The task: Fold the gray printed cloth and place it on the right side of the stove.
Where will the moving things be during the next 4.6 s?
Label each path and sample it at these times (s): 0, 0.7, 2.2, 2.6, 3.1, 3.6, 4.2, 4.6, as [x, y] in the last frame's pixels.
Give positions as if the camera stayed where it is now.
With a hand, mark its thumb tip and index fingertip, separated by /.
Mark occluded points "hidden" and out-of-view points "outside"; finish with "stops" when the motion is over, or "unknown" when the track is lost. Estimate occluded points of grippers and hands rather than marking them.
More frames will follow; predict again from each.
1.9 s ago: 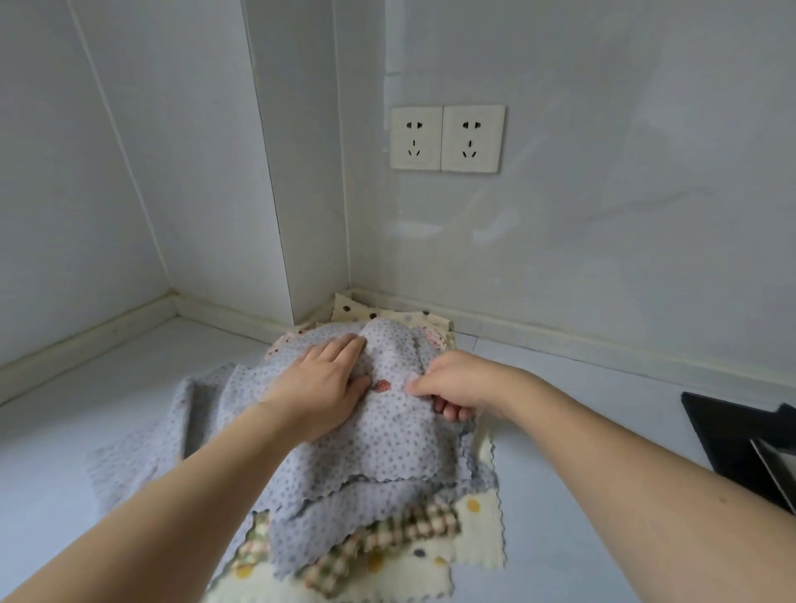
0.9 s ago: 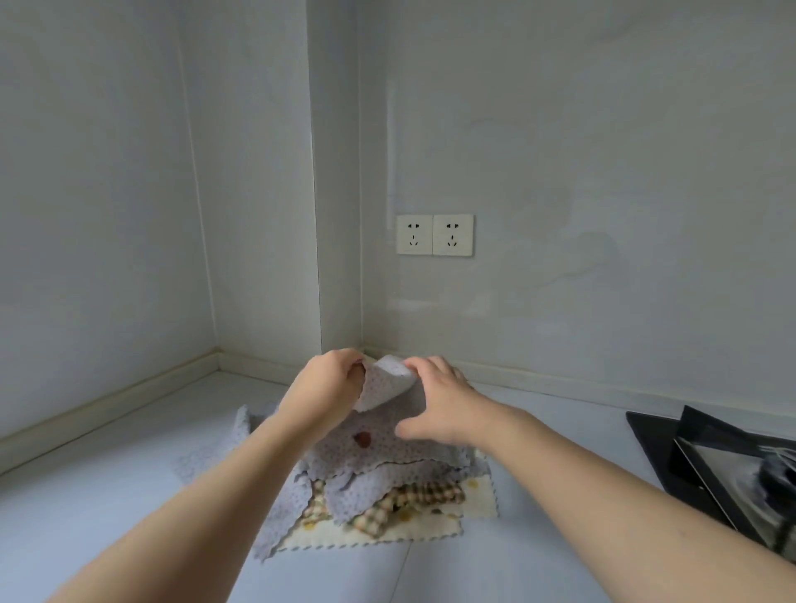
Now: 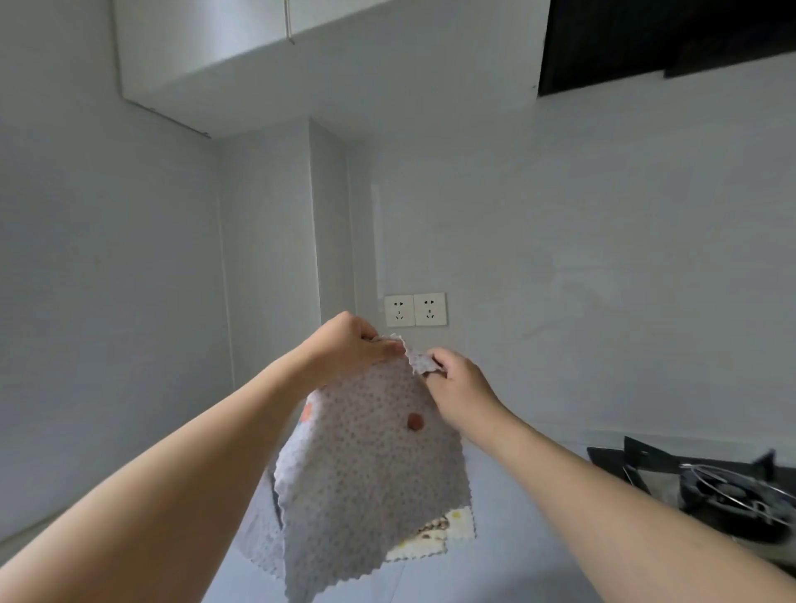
gray printed cloth: [371, 460] [379, 487] [469, 518] [461, 502] [506, 509] [457, 476] [481, 492] [478, 504]
left hand: [403, 344]/[359, 350] [423, 388]/[417, 392] [413, 423]/[393, 426] [440, 405]/[415, 414] [482, 356]/[448, 387] [446, 371]/[459, 353] [449, 386]/[447, 387] [451, 380]/[437, 391]
right hand: [419, 362]/[424, 379] [457, 372]/[460, 356] [529, 460]/[521, 454] [525, 401]/[531, 409] [532, 385]/[530, 382] [498, 392]/[483, 375] [492, 395]/[495, 397] [509, 402]/[515, 381]

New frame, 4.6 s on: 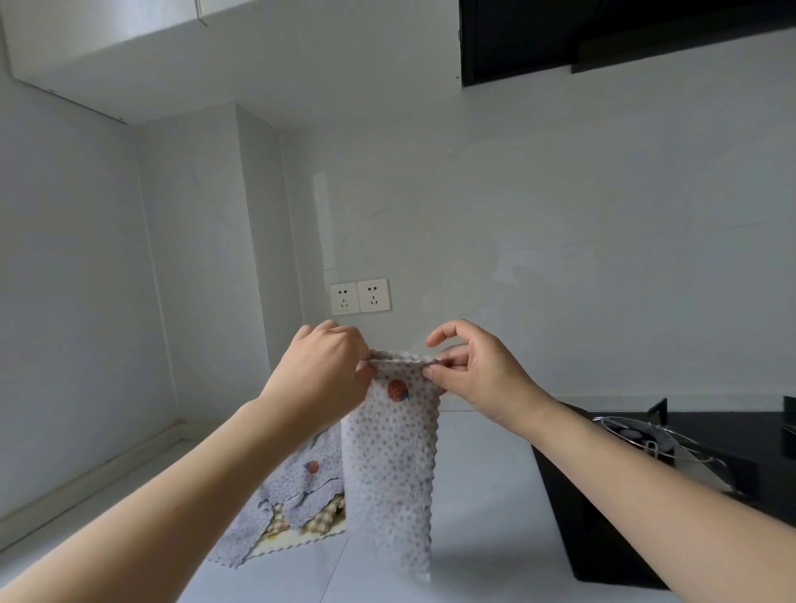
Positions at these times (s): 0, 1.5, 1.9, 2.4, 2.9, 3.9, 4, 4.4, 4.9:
gray printed cloth: [391, 460] [462, 514] [472, 522] [479, 494] [484, 491] stops
left hand: [373, 355]/[362, 367] [449, 417]/[449, 428] [452, 480]/[460, 470] [469, 528]/[471, 531] [469, 523]/[472, 532] [481, 539]/[482, 536] [475, 552]/[481, 531] [465, 488]/[468, 474] [450, 491]/[474, 480]
right hand: [425, 370]/[429, 350] [507, 433]/[497, 427] [512, 451]/[500, 441] [505, 534]/[505, 540] [512, 547]/[502, 563] [504, 531]/[482, 515] [500, 530]/[486, 530] [495, 487]/[500, 503] [502, 488]/[494, 481]

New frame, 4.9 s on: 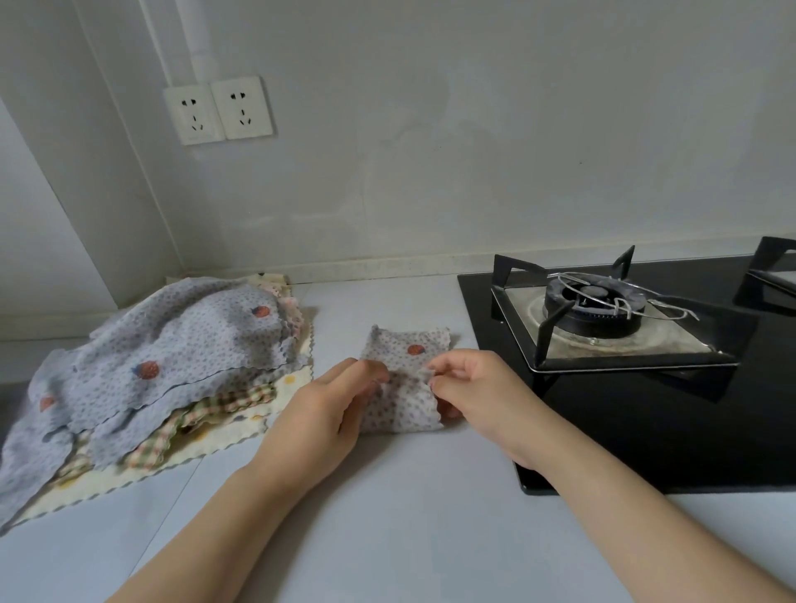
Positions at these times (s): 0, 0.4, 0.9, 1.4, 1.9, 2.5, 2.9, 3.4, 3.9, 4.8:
gray printed cloth: [404, 383] [404, 384] [402, 383] [402, 384] [412, 407] [429, 429] [437, 426] [435, 398] [437, 389] [430, 342]
left hand: [353, 390]/[386, 373] [359, 393]/[386, 378] [363, 391]/[386, 378] [375, 405]/[375, 378] [346, 407]/[357, 395] [393, 434]/[373, 448] [397, 422]/[384, 422] [401, 354]/[391, 372] [404, 347]/[403, 343] [381, 313]/[378, 314]
right hand: [428, 378]/[416, 371] [425, 377]/[411, 372] [406, 397]/[427, 391] [421, 390]/[418, 347] [440, 419]/[458, 414] [453, 434]/[466, 420] [472, 434]/[486, 414] [468, 374]/[471, 369] [483, 349]/[477, 352] [434, 278]/[429, 277]

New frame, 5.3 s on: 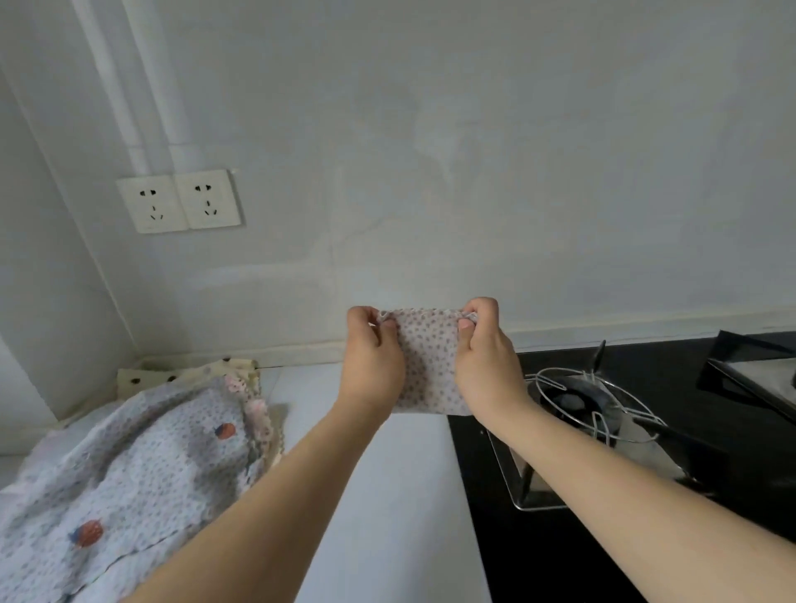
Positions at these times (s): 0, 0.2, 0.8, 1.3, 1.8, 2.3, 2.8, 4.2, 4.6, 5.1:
gray printed cloth: [428, 361] [482, 326] outside outside outside outside outside stops
left hand: [383, 313]/[382, 317] [432, 273]/[432, 279] outside outside outside outside outside outside [793, 200]/[715, 176] [651, 182]/[574, 153]
right hand: [467, 316]/[462, 312] [521, 283]/[514, 282] outside outside outside outside outside outside outside outside/[759, 130]

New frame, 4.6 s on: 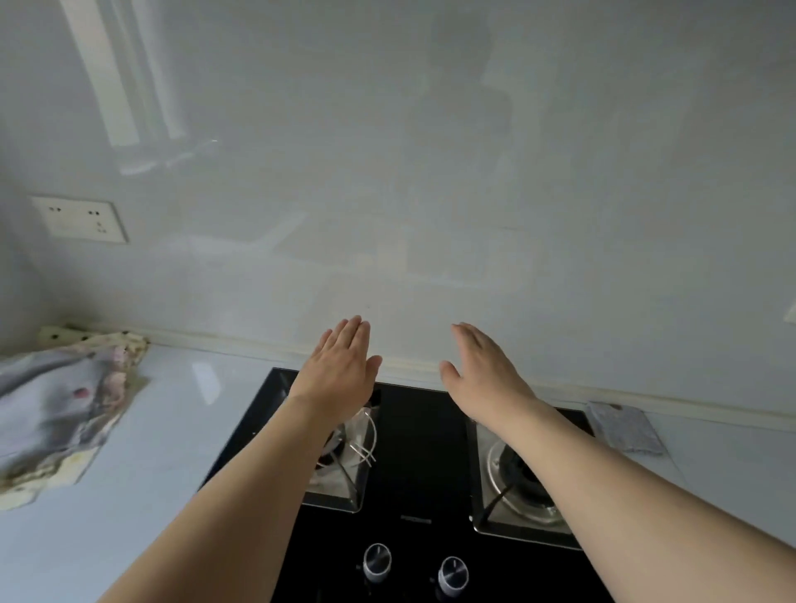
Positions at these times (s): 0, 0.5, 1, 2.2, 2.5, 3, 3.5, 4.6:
gray printed cloth: [44, 404] [44, 404] [44, 404] [80, 408] [86, 386] [55, 391] [20, 447] [37, 441]
left hand: [378, 348]/[364, 312] [223, 336]/[214, 297] [45, 319]/[49, 285] outside [4, 450]/[15, 449] outside outside outside
right hand: [446, 354]/[456, 316] [328, 342]/[348, 302] [143, 319]/[174, 282] [50, 436]/[56, 429] [64, 440]/[67, 437] outside outside outside

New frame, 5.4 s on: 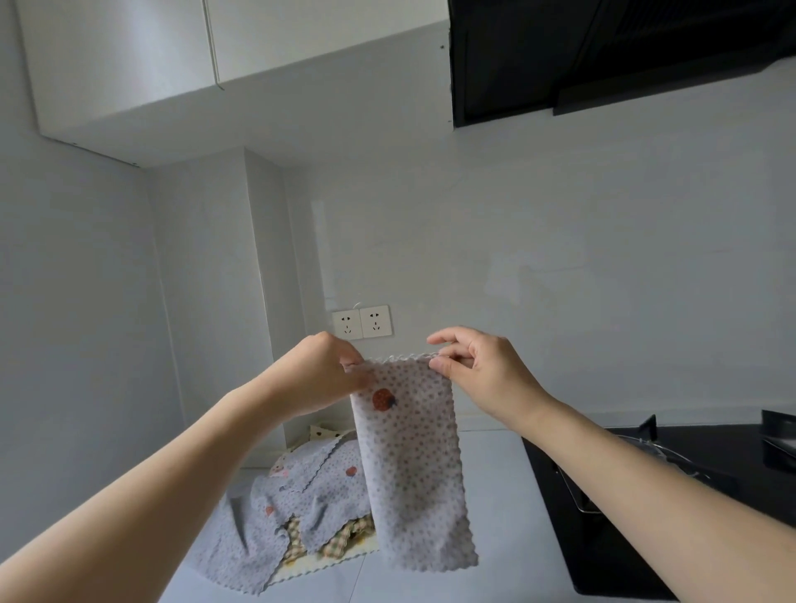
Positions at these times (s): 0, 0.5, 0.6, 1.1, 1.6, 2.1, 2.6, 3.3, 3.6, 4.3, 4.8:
gray printed cloth: [414, 463] [419, 470] [434, 482] [455, 412] [490, 553] [494, 529] [491, 538] [488, 534] [495, 538] [502, 519] [519, 477]
left hand: [373, 372]/[364, 375] [381, 375]/[385, 348] [385, 379]/[392, 373] [421, 388]/[428, 384] outside/[466, 601] [451, 493]/[458, 503] [454, 496]/[456, 500] [471, 534]/[460, 508] [459, 500]/[458, 500] [453, 486]/[469, 484] [485, 446]/[494, 445]
right hand: [431, 360]/[428, 345] [454, 365]/[459, 372] [460, 371]/[468, 378] [472, 383]/[480, 384] outside/[534, 591] [507, 496]/[516, 496] [505, 499]/[515, 505] [495, 517]/[501, 508] [495, 514]/[496, 495] [505, 501]/[513, 482] [511, 458]/[522, 446]

